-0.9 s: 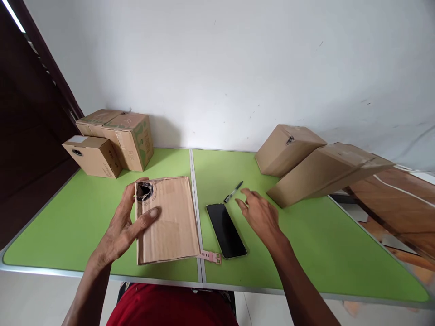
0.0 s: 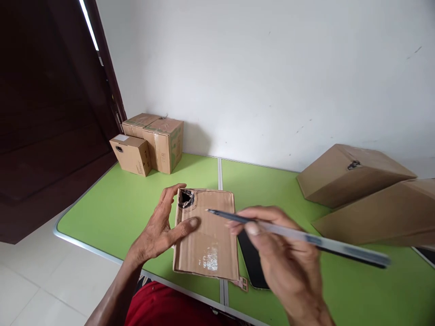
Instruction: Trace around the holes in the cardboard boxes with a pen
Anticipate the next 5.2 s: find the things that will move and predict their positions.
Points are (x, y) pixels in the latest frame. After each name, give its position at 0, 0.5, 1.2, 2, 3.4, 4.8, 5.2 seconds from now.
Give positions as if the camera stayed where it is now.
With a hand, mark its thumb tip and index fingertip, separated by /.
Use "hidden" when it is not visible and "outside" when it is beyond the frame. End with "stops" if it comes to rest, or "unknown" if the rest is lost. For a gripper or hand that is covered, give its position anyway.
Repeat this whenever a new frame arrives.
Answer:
small cardboard box with a corner hole: (206, 234) (209, 235) (210, 236) (209, 236) (195, 229) (234, 221) (183, 236)
black smartphone: (253, 263) (253, 263) (253, 263) (253, 263) (256, 252) (208, 262) (229, 268)
black and clear pen: (299, 237) (260, 240) (274, 236) (314, 246) (275, 225) stops
left hand: (199, 217)/(187, 187) (200, 219)/(188, 186) (200, 218)/(188, 187) (198, 217)/(186, 188) (194, 210)/(184, 187) (197, 230)/(191, 191) (191, 223)/(187, 188)
right hand: (248, 219)/(241, 216) (213, 226)/(203, 220) (222, 219)/(216, 218) (253, 211)/(255, 201) (248, 259)/(256, 258) (245, 234)/(182, 246) (271, 249)/(198, 265)

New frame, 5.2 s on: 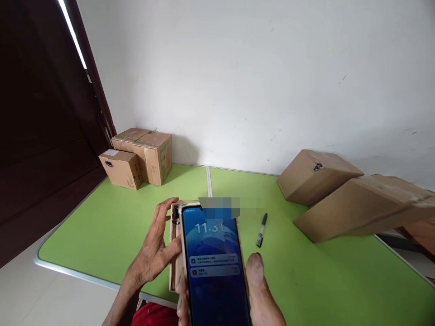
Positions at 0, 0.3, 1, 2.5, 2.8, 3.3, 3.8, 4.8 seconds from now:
small cardboard box with a corner hole: (176, 249) (199, 246) (200, 246) (161, 198) (150, 191) (136, 181) stops
long cardboard box with a white label and hole: (347, 211) (347, 211) (347, 211) (347, 211) (347, 211) (347, 211) (347, 211) (347, 184)
black smartphone: (214, 270) (277, 254) (243, 256) stops
left hand: (182, 233)/(178, 200) (190, 228)/(179, 201) (191, 227)/(180, 200) (132, 181)/(139, 172) (123, 190)/(128, 183) unknown
right hand: (252, 250)/(190, 274) (311, 244)/(251, 236) (242, 245)/(238, 256) (152, 220)/(163, 198) (152, 208)/(157, 202) (141, 203)/(147, 197) (356, 243)/(366, 243) (293, 195)/(367, 206)

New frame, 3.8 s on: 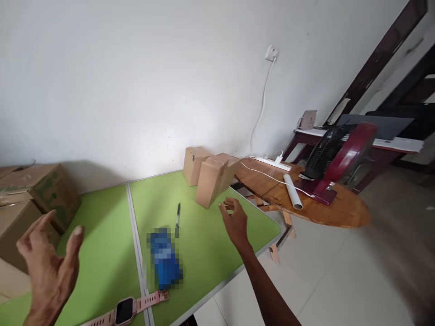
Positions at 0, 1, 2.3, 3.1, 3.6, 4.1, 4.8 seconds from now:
long cardboard box with a white label and hole: (211, 180) (201, 168) (142, 238) (152, 254) (142, 253) (119, 273) (138, 251)
left hand: (80, 233)/(55, 207) (139, 216)/(123, 208) (132, 315)/(113, 229) (118, 258)/(125, 240) (141, 291)/(114, 235) (75, 318)/(76, 309) (117, 288)/(80, 229)
right hand: (218, 200)/(222, 197) (188, 184)/(218, 175) (143, 308)/(142, 255) (179, 239)/(165, 249) (149, 256)/(144, 244) (151, 226)/(149, 211) (147, 204)/(134, 221)

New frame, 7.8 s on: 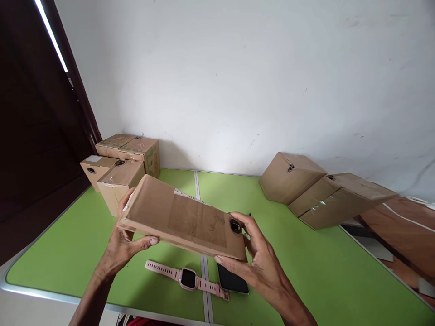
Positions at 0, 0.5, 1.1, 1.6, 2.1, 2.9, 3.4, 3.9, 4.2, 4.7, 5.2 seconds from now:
long cardboard box with a white label and hole: (184, 220) (188, 226) (208, 214) (209, 224) (208, 230) (206, 240) (208, 235) (210, 242) (182, 224) (133, 217) (141, 232)
left hand: (157, 233)/(145, 204) (134, 240)/(148, 218) (167, 255)/(170, 203) (179, 239)/(175, 184) (220, 226)/(188, 169) (205, 204)/(194, 174) (205, 214)/(187, 175) (228, 237)/(195, 174) (190, 213)/(171, 174) (136, 208)/(131, 196) (145, 219)/(140, 195)
right hand: (217, 254)/(227, 217) (231, 252)/(252, 197) (257, 198)/(253, 168) (219, 210)/(225, 166) (222, 209)/(215, 175) (208, 216)/(216, 180) (212, 215)/(214, 181) (225, 202)/(214, 182) (249, 198)/(242, 179) (225, 234)/(220, 235) (274, 236)/(270, 236)

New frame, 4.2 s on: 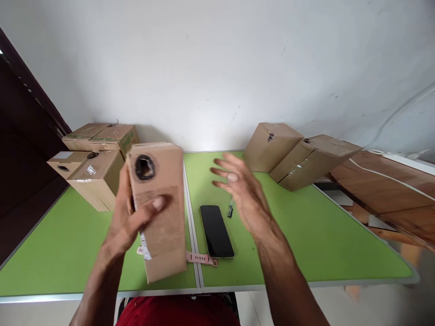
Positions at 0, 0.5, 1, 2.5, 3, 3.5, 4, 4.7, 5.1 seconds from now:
long cardboard box with a white label and hole: (158, 210) (106, 212) (118, 225) (170, 241) (168, 243) (170, 242) (172, 244) (161, 248) (162, 247)
black and clear pen: (230, 208) (230, 208) (230, 208) (195, 264) (146, 280) hidden hidden (233, 222) (226, 217)
left hand: (163, 198)/(144, 161) (107, 203)/(102, 191) (118, 212)/(114, 188) (175, 243)/(150, 181) (177, 244)/(148, 183) (175, 242)/(152, 183) (176, 240)/(153, 185) (162, 231)/(143, 186) (160, 226)/(142, 184)
right hand: (224, 173)/(220, 154) (209, 210)/(206, 212) (256, 204)/(253, 204) (189, 237)/(171, 232) (181, 238)/(160, 236) (201, 228)/(188, 228) (199, 217)/(190, 214) (245, 213)/(229, 209) (227, 213)/(231, 208)

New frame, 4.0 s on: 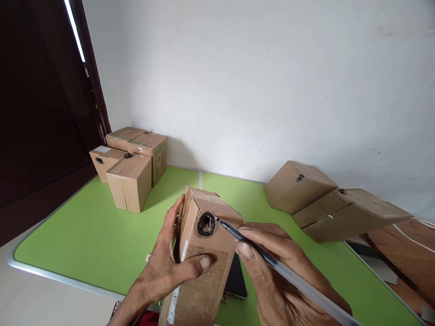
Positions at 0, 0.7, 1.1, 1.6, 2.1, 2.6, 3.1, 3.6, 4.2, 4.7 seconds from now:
long cardboard box with a white label and hole: (200, 258) (187, 259) (186, 258) (178, 258) (176, 259) (184, 261) hidden hidden (184, 259) (187, 258)
black smartphone: (236, 277) (236, 277) (236, 277) (238, 257) (233, 258) (269, 263) (206, 242) (205, 247) (270, 248) (242, 252)
left hand: (210, 256)/(185, 195) (194, 242)/(173, 193) (193, 237)/(172, 192) (184, 234)/(166, 192) (181, 236)/(164, 194) (191, 237)/(174, 195) unknown
right hand: (242, 240)/(238, 235) (262, 250)/(243, 241) (243, 245)/(246, 240) (216, 267)/(232, 260) (230, 263)/(226, 264) (286, 258)/(231, 254) (233, 225)/(188, 219) (237, 229)/(190, 234) (292, 237)/(257, 230) (238, 244)/(233, 245)

